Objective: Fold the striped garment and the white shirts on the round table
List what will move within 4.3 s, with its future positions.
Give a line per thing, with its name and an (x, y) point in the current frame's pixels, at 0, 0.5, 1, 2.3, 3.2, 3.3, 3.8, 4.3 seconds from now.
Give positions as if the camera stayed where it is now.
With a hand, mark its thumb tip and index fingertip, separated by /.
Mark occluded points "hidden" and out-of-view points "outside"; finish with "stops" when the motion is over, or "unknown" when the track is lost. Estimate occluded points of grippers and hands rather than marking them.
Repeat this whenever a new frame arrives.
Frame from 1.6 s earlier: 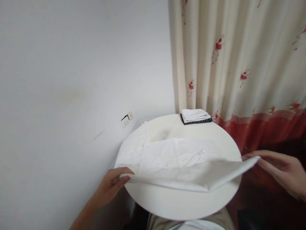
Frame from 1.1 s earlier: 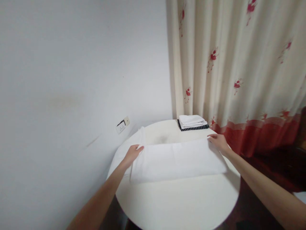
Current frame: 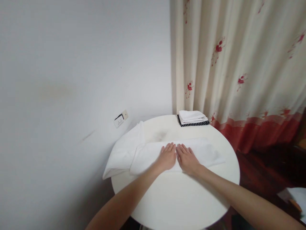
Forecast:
left hand: (175, 153)/(175, 145) (178, 150)/(178, 143) (154, 151)/(153, 144) (151, 144)/(151, 144) (162, 150)/(160, 143) (155, 149)/(154, 142) (152, 148)/(152, 145) (152, 144)/(149, 144)
right hand: (179, 154)/(178, 146) (179, 150)/(178, 143) (203, 146)/(204, 140) (197, 139)/(198, 139) (196, 146)/(197, 140) (201, 145)/(202, 139) (196, 143)/(194, 140) (198, 141)/(196, 140)

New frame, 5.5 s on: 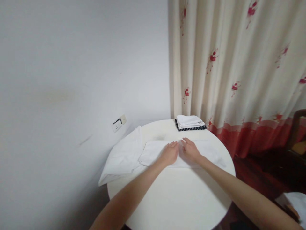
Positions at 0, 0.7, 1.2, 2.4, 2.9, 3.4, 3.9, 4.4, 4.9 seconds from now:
white shirt: (181, 155) (180, 154) (180, 154) (175, 164) stops
left hand: (176, 150)/(178, 144) (166, 147)/(165, 141) (149, 161)/(153, 153) (146, 148)/(146, 147) (174, 158)/(175, 150) (171, 157)/(171, 150) (167, 154)/(167, 147) (172, 159)/(174, 151) (173, 159)/(172, 151)
right hand: (186, 147)/(182, 141) (197, 145)/(200, 140) (211, 156)/(207, 150) unknown

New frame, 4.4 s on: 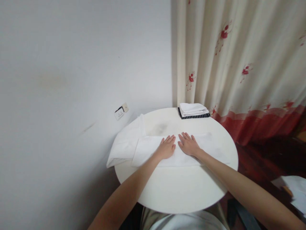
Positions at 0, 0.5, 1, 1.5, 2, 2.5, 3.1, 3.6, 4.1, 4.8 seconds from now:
white shirt: (178, 151) (178, 151) (178, 151) (178, 151) (181, 151) (184, 153) (189, 144) (201, 141) (205, 145) (189, 147)
right hand: (180, 142)/(180, 135) (180, 142)/(181, 135) (200, 145)/(199, 138) (197, 144)/(194, 136) (170, 148)/(170, 140) (172, 146)/(173, 140) (195, 124)/(188, 131) (204, 130)/(202, 129) (220, 142)/(219, 143) (203, 145)/(203, 146)

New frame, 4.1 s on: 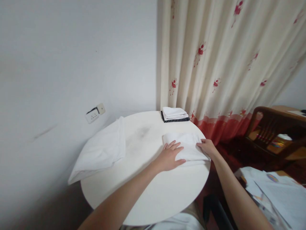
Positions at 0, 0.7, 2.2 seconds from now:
white shirt: (185, 148) (170, 152) (168, 156)
left hand: (184, 161)/(184, 149) (154, 168)/(164, 155) (171, 150)/(173, 143)
right hand: (197, 144)/(197, 145) (183, 149)/(183, 149) (172, 146)/(172, 138)

